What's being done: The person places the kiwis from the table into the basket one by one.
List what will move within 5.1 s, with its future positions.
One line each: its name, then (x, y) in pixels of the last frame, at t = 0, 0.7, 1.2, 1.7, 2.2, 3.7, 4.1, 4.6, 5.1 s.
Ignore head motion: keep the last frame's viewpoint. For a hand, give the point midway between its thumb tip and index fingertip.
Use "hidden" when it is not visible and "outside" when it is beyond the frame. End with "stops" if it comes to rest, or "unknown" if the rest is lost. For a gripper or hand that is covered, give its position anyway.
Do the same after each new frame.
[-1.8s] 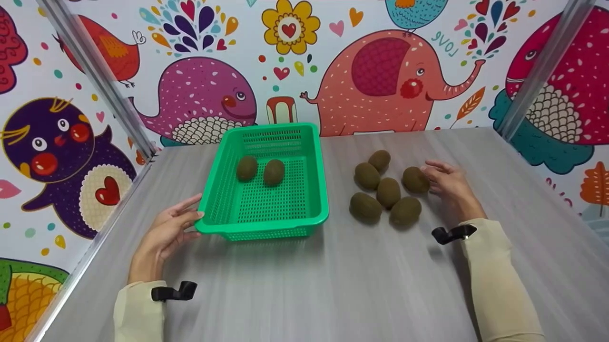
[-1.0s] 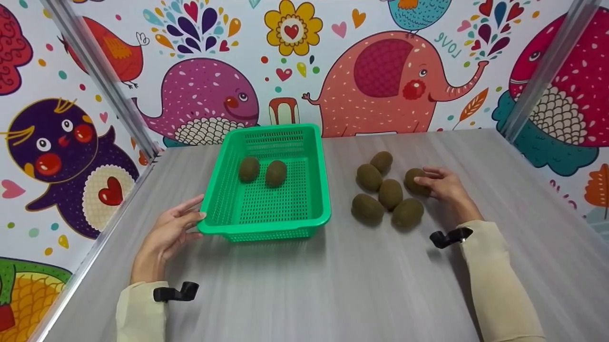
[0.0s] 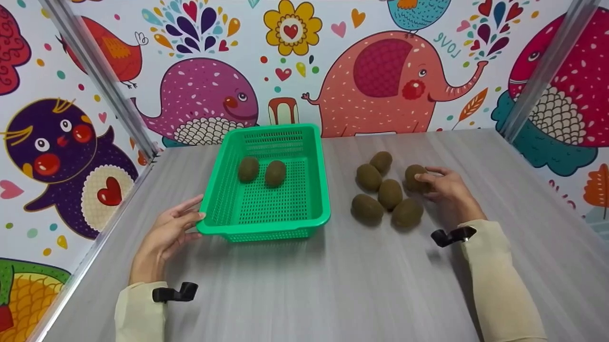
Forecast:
brown kiwi: (417, 180) (416, 173) (412, 166) (404, 160) (393, 152) (348, 139) (333, 137) (318, 138) (306, 142)
right hand: (420, 177) (419, 171) (413, 163) (407, 156) (395, 148) (348, 135) (334, 133) (319, 134) (306, 139)

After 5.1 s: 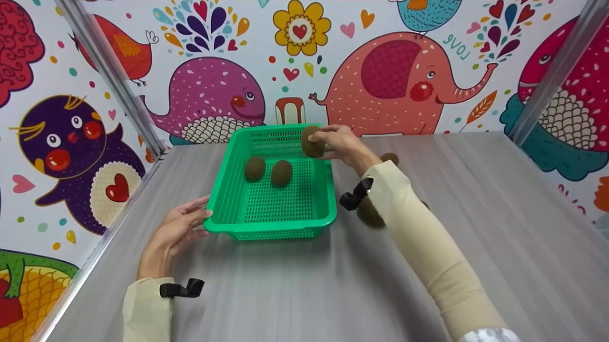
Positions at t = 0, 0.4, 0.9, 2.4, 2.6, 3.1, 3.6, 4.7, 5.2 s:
brown kiwi: (313, 142) (304, 145) (299, 150) (300, 173) stops
right hand: (314, 138) (305, 141) (299, 146) (294, 159) (296, 152) (301, 146) (305, 146) (334, 153) (347, 167)

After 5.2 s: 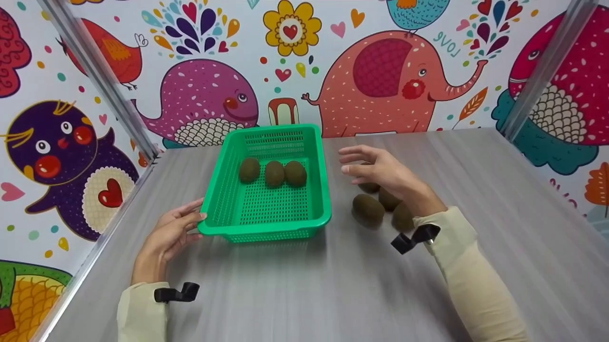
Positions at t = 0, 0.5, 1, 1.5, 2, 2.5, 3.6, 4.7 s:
brown kiwi: (367, 209) (367, 209) (367, 209) (367, 209) (367, 209) (367, 209) (360, 206) (356, 193)
right hand: (340, 166) (355, 177) (365, 184) (367, 188) (366, 193) (361, 198) (359, 203) (356, 189)

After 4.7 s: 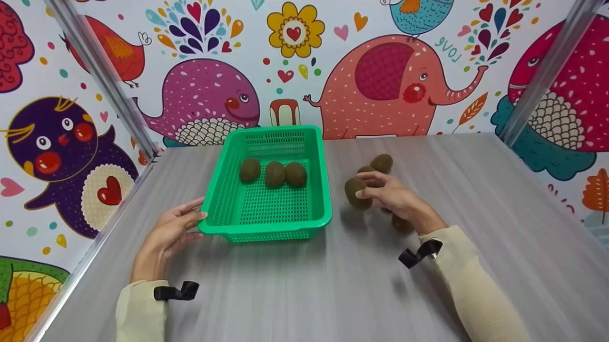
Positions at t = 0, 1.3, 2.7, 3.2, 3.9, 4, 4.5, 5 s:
brown kiwi: (358, 194) (343, 174) (295, 162) (284, 167) (281, 176) (281, 176) (285, 192) (285, 192)
right hand: (357, 190) (341, 169) (292, 159) (280, 165) (279, 176) (280, 176) (283, 170) (297, 162)

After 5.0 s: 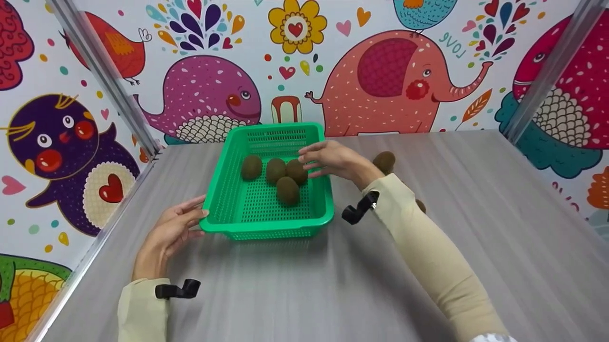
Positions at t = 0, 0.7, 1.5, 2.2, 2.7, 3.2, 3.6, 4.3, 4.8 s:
brown kiwi: (421, 206) (421, 206) (421, 206) (421, 206) (421, 206) (421, 206) (412, 215) stops
right hand: (299, 160) (326, 161) (371, 161) (410, 177) (416, 187) (416, 199) (414, 207) (411, 211) (408, 209)

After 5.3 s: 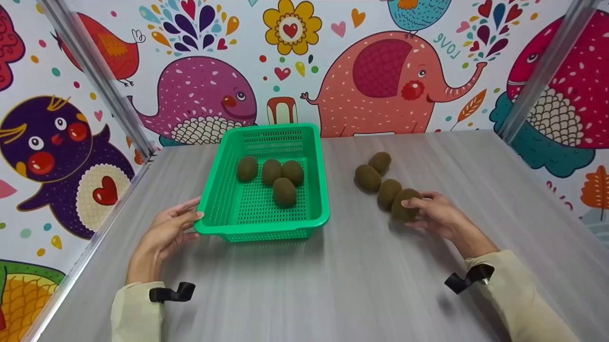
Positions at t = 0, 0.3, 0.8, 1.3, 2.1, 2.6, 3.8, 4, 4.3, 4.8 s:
brown kiwi: (405, 206) (406, 199) (398, 189) (387, 183) (366, 177) (346, 180) (307, 173) (300, 173) (290, 176) (278, 181)
right hand: (408, 202) (406, 197) (397, 184) (387, 178) (365, 173) (346, 174) (304, 169) (298, 169) (288, 171) (275, 177)

